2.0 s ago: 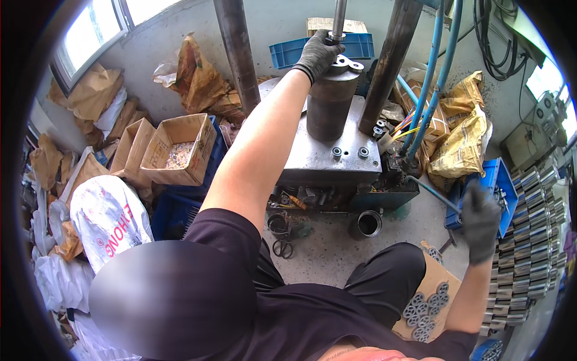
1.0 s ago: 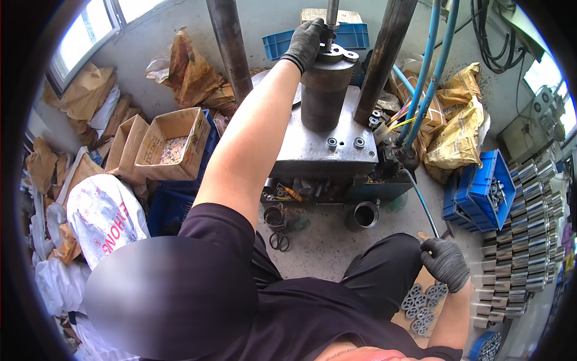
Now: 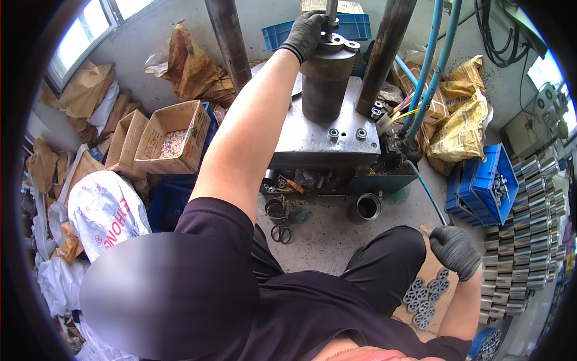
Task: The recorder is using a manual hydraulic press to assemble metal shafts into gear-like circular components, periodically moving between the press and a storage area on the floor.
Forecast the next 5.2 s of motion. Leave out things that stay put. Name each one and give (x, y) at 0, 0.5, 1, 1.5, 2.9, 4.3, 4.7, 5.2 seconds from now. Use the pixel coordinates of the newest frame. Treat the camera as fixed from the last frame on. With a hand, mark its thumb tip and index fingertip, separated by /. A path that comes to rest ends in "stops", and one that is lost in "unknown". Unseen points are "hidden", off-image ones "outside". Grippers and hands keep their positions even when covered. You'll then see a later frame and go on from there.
blue press lever with ball knob: (431, 197) (431, 193) (431, 191) (433, 193) (451, 140) (452, 143) (436, 179) (482, 194)
small steel bearing: (334, 133) (334, 133) (334, 133) (334, 133) (334, 133) hidden (330, 130) (353, 168)
left hand: (327, 16)/(336, 17) (323, 20)/(332, 21) (320, 20)/(329, 22) (321, 22)/(330, 25) (324, 23)/(330, 26) (334, 136)/(333, 131) (329, 126)/(326, 123) (354, 162)/(357, 153)
right hand: (435, 240)/(435, 236) (438, 233)/(436, 226) (440, 231)/(438, 222) (442, 232)/(439, 223) (475, 87)/(477, 83) (474, 95)/(476, 94) (468, 175)/(469, 168) (363, 184)/(365, 165)

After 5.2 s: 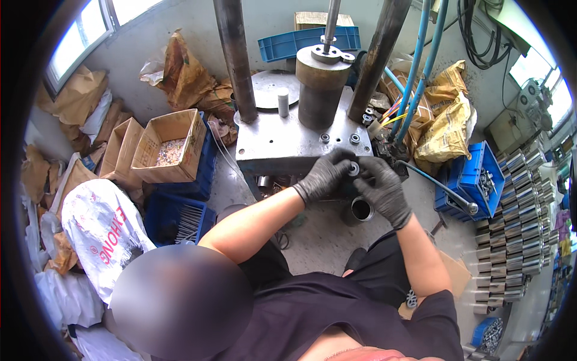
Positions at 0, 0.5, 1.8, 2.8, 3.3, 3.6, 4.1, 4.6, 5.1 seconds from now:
blue press lever with ball knob: (437, 184) (437, 184) (437, 184) (437, 184) (437, 184) (437, 184) (442, 162) (433, 146) (435, 159)
steel shaft with round rotor: (326, 47) (326, 47) (330, 42) (311, 35) (317, 31) (324, 26) (337, 24) (340, 20) (344, 17)
small steel bearing: (353, 168) (349, 175) (344, 55) (346, 55) (346, 55) (346, 55) (348, 57) (343, 58) (339, 57)
left hand: (353, 163)/(354, 156) (342, 168)/(345, 156) (334, 47)/(328, 37) (316, 28)/(298, 21) (330, 29)/(315, 25) (332, 27)/(320, 20) (344, 25)/(335, 17) (347, 25)/(331, 13) (350, 18)/(343, 15)
right hand: (362, 183)/(363, 166) (346, 184)/(348, 173) (347, 57)/(348, 50) (336, 58)/(341, 48) (356, 74)/(359, 65) (430, 166)/(428, 158) (459, 140)/(462, 140) (454, 104)/(454, 102) (455, 139)/(457, 136)

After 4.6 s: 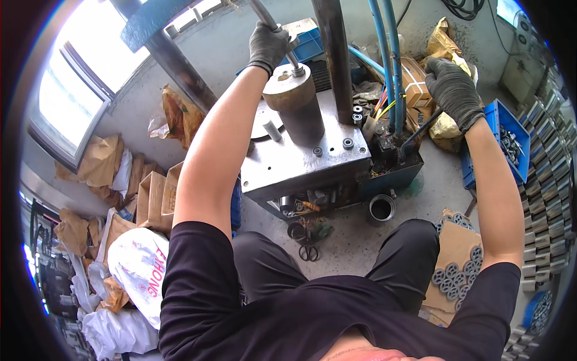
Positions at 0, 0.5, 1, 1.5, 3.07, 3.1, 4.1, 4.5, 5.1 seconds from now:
blue press lever with ball knob: (426, 127) (421, 143) (421, 169) (423, 187) (426, 138) (425, 141) (423, 180) stops
left hand: (292, 35)/(273, 31) (292, 27)/(285, 26) (290, 30)/(285, 27) (288, 28)/(284, 26) (299, 29)/(291, 28) (296, 29)/(288, 29) stops
right hand: (430, 72)/(430, 69) (439, 114)/(442, 109) (442, 198)/(433, 187) (437, 238)/(441, 236) (445, 96)/(442, 77) (448, 107)/(443, 88) (440, 222)/(438, 216) stops

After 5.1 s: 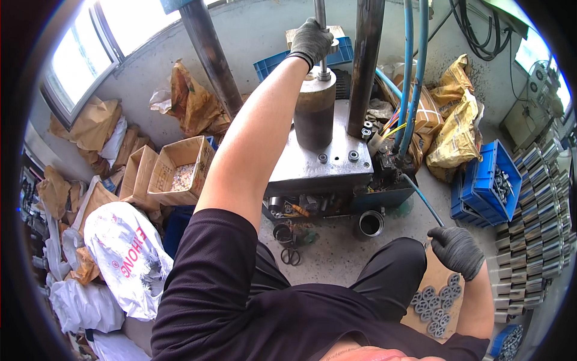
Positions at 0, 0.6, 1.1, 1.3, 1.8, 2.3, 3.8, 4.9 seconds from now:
blue press lever with ball knob: (426, 202) (439, 176) (438, 151) (440, 158) (424, 196) (435, 196) stops
steel shaft with round rotor: (322, 38) (322, 36) (313, 49) (304, 108) (318, 168) (324, 199) outside hidden
small steel bearing: (324, 76) (323, 75) (332, 126) (335, 147) (341, 198) (342, 230) outside hidden
left hand: (331, 36)/(324, 30) (332, 36)/(322, 31) (329, 50)/(318, 41) (335, 104)/(330, 90) (319, 160)/(327, 163) (336, 195)/(341, 198) (335, 215)/(338, 207) (271, 177)/(274, 168)
right hand: (434, 244)/(433, 238) (466, 148)/(465, 141) (452, 99)/(451, 92) (457, 105)/(456, 99) (453, 190)/(454, 180) (378, 226)/(381, 215) outside (476, 309)/(479, 304)

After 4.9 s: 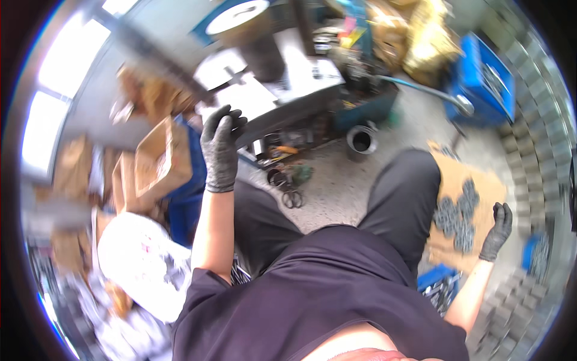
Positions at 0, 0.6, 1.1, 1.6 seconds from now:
left hand: (226, 121)/(228, 111) (251, 257)/(251, 256) (246, 255)/(243, 257) (236, 252)/(231, 254)
right hand: (499, 210)/(501, 203) (355, 130)/(348, 125) (373, 123)/(370, 119) (377, 117)/(373, 114)

